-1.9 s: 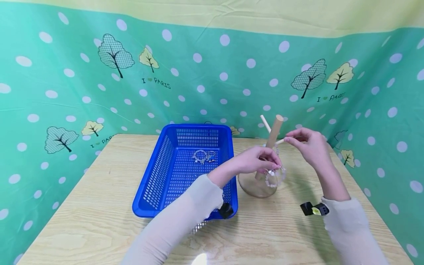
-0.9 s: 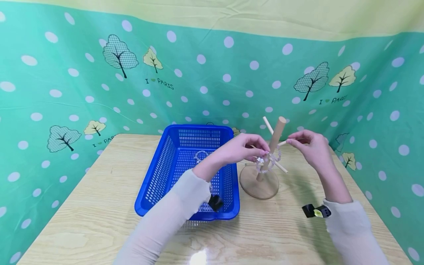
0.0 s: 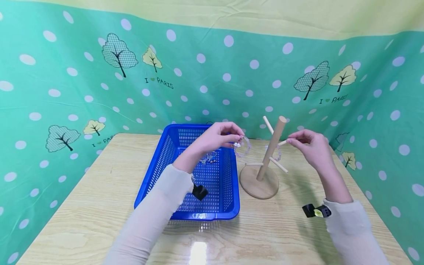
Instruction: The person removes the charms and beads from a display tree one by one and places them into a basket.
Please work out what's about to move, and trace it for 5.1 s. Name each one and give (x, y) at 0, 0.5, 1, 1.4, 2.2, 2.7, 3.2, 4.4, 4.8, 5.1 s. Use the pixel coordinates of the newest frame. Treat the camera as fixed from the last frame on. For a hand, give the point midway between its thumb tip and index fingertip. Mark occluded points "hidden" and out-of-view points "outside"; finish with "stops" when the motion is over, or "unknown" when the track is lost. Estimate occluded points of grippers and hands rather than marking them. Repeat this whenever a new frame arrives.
pink bead bracelet with flower charm: (242, 146) (229, 143) (219, 145) (218, 154) (216, 165) (214, 169) stops
left hand: (240, 137) (227, 133) (216, 136) (216, 146) (214, 158) (213, 162) (212, 160) (224, 142) (238, 141) (249, 143)
right hand: (288, 138) (288, 138) (289, 137) (288, 137) (289, 137) (289, 137) (288, 138) (290, 145) (287, 149) (283, 146)

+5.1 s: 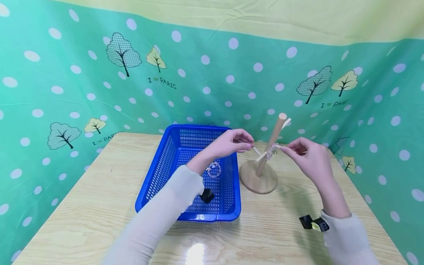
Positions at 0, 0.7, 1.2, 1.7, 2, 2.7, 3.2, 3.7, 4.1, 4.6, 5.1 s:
pale translucent bead bracelet: (270, 152) (270, 152) (271, 152) (272, 153) (272, 153) (276, 155) (283, 157) (289, 158) (291, 160) (293, 166) (286, 161)
left hand: (251, 145) (265, 147) (269, 150) (271, 150) (273, 149) (276, 149) (283, 151) (290, 156) (291, 158) (292, 159) (284, 152)
right hand: (285, 148) (289, 117) (286, 119) stops

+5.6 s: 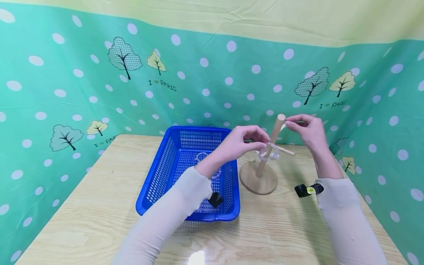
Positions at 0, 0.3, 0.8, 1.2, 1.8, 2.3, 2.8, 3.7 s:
pale translucent bead bracelet: (268, 152) (261, 149) (250, 145) (240, 142) (222, 142) (214, 149) (208, 161) hidden
left hand: (267, 143) (258, 139) (245, 135) (235, 133) (217, 133) (211, 140) (207, 153) unknown

